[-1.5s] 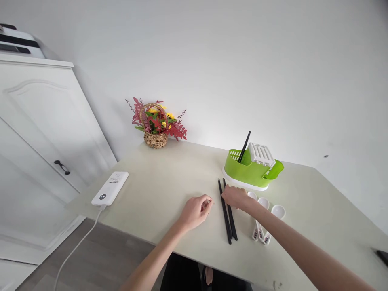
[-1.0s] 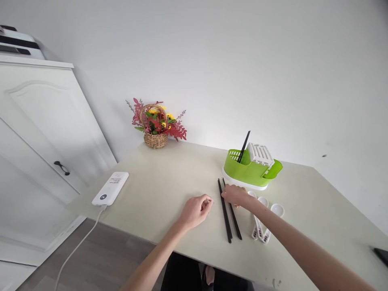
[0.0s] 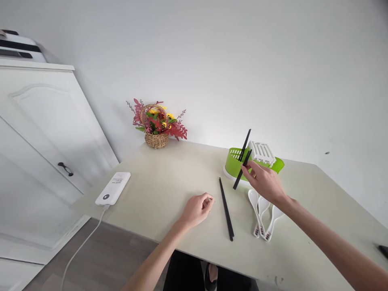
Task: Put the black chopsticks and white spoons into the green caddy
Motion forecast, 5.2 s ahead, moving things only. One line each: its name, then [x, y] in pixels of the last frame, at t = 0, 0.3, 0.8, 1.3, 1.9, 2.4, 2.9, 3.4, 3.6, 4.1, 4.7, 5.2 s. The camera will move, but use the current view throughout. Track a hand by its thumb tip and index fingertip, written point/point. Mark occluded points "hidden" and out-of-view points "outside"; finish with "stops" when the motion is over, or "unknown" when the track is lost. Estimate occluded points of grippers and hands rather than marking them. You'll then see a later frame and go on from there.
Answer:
pair of black chopsticks: [242, 170] [244, 172] [246, 173] [250, 169] [248, 144] [244, 146] [244, 146] [244, 146] [244, 146] [244, 146] [244, 146] hidden
pair of black chopsticks: [226, 210] [226, 210] [226, 210] [226, 210] [226, 210] [226, 210] [226, 210] [221, 207] [219, 206] [227, 174] [239, 137] [241, 142]
left hand: [214, 201]/[214, 205] [215, 200]/[215, 205] [215, 200]/[215, 205] [214, 201]/[214, 205] [212, 203]/[215, 206] [212, 201]/[214, 205] [214, 200]/[214, 204] [210, 190]/[209, 193] [210, 180]/[211, 186] [223, 152]/[219, 154] [244, 123]/[236, 126] [244, 137]/[238, 139]
right hand: [242, 167]/[247, 173] [244, 169]/[248, 175] [246, 168]/[251, 175] [257, 153]/[261, 163] [249, 131]/[253, 138] [248, 129]/[252, 127] [224, 189]/[228, 189] unknown

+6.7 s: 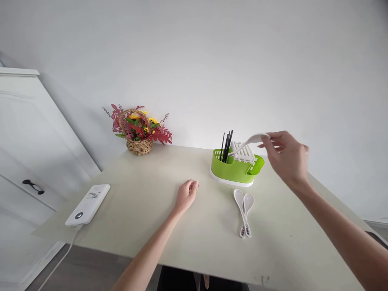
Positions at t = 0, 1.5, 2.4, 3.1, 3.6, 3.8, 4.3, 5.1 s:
white spoon: [251, 141] [228, 160] stops
white spoon: [247, 210] [247, 208] hidden [207, 213] [221, 167] [231, 133] [217, 153] hidden
white spoon: [241, 208] [241, 208] [211, 195] [208, 197] [202, 182] [201, 183] [203, 185] [209, 184]
left hand: [199, 181]/[199, 189] [201, 183]/[201, 190] [215, 204]/[207, 210] [212, 198]/[206, 209] [204, 186]/[199, 198] [204, 186]/[199, 198] [205, 188]/[201, 199] [208, 194]/[201, 202]
right hand: [258, 139]/[257, 138] [250, 193]/[250, 197] unknown

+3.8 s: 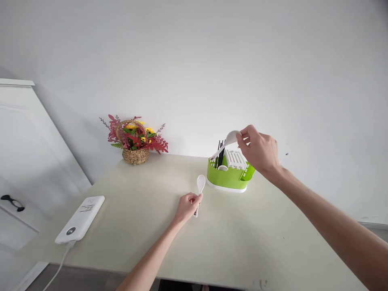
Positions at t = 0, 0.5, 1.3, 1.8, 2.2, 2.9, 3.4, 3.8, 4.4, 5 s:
green utensil caddy: [229, 175] [229, 175] [229, 175] [229, 175] [229, 175] [229, 175] [229, 175] [229, 175] [246, 174] [263, 172]
white spoon: [226, 143] [213, 161] hidden hidden [216, 166] hidden hidden hidden hidden hidden
white spoon: [199, 191] [201, 193] [207, 192] [218, 168] [221, 151] hidden hidden hidden hidden hidden
left hand: [202, 194]/[198, 206] [203, 196]/[200, 207] [207, 202]/[200, 210] [204, 200]/[206, 199] [205, 202]/[206, 201] [207, 205]/[209, 204] [206, 205]/[208, 204] [205, 204]/[206, 205] [206, 201]/[205, 203] [206, 200]/[205, 203]
right hand: [239, 134]/[240, 137] [218, 159]/[220, 162] [215, 180]/[213, 172] [227, 157]/[223, 160] [226, 145]/[226, 144] [211, 163]/[213, 164] [223, 171]/[219, 158] [240, 191]/[242, 178] [258, 185]/[260, 178] [261, 195]/[272, 187]

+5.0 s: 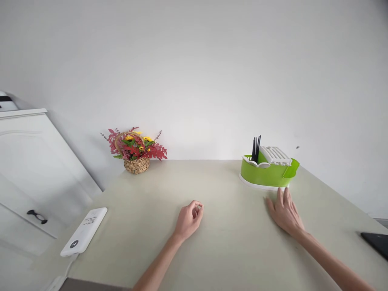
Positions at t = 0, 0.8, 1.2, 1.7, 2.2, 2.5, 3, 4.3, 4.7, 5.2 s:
green utensil caddy: [269, 171] [269, 171] [268, 171] [247, 171] [220, 184] [215, 190] [219, 189] stops
bundle of black chopsticks: [256, 150] [256, 150] [256, 150] [256, 150] [256, 150] [256, 150] [203, 164] [168, 148] [144, 208] [136, 228]
left hand: [204, 208]/[204, 210] [203, 210]/[203, 213] [203, 210]/[203, 213] [203, 210]/[204, 212] [189, 197]/[190, 200] [178, 166]/[181, 171] [214, 155]/[206, 159] [154, 132]/[155, 134] [154, 180]/[151, 181] [157, 203]/[153, 201]
right hand: [268, 197]/[280, 188] [264, 203]/[268, 195] [276, 190]/[290, 176] [255, 196]/[257, 176] [233, 210]/[232, 189] [238, 222]/[234, 198] [256, 228]/[256, 206] [257, 228]/[253, 214] [257, 230]/[253, 217] [258, 230]/[253, 220]

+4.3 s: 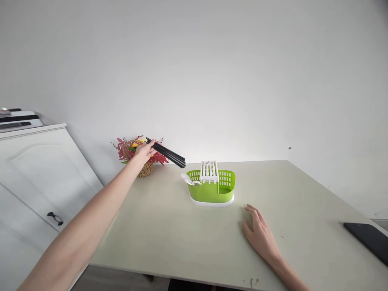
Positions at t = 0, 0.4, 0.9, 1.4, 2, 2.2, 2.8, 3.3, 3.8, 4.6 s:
bundle of black chopsticks: [167, 153] [147, 204] [141, 220] [140, 221] [141, 224] stops
bunch of white spoons: [190, 180] [190, 180] [190, 180] [190, 180] [190, 180] [190, 180] [195, 181] [195, 176] [181, 158] [161, 200]
left hand: [156, 139]/[156, 141] [156, 181]/[154, 182] [159, 200]/[155, 200] [158, 202]/[153, 197] [178, 168]/[177, 169] [197, 176]/[198, 176] [204, 184]/[201, 183] [204, 185]/[200, 180] [180, 145]/[182, 153] [170, 188]/[164, 195]

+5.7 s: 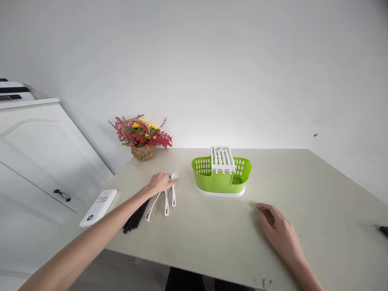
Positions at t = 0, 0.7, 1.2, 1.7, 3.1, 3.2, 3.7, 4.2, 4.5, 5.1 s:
green utensil caddy: [221, 176] [221, 176] [212, 164] [184, 156] [170, 164] [170, 164] [167, 163] stops
left hand: [177, 180]/[169, 182] [216, 136]/[213, 137] [221, 152]/[221, 141] [185, 145]/[188, 136] [168, 152]/[173, 142] [168, 152]/[174, 143] [175, 216]/[177, 218] [172, 230]/[174, 236] [172, 231]/[175, 237] [169, 231]/[172, 235]

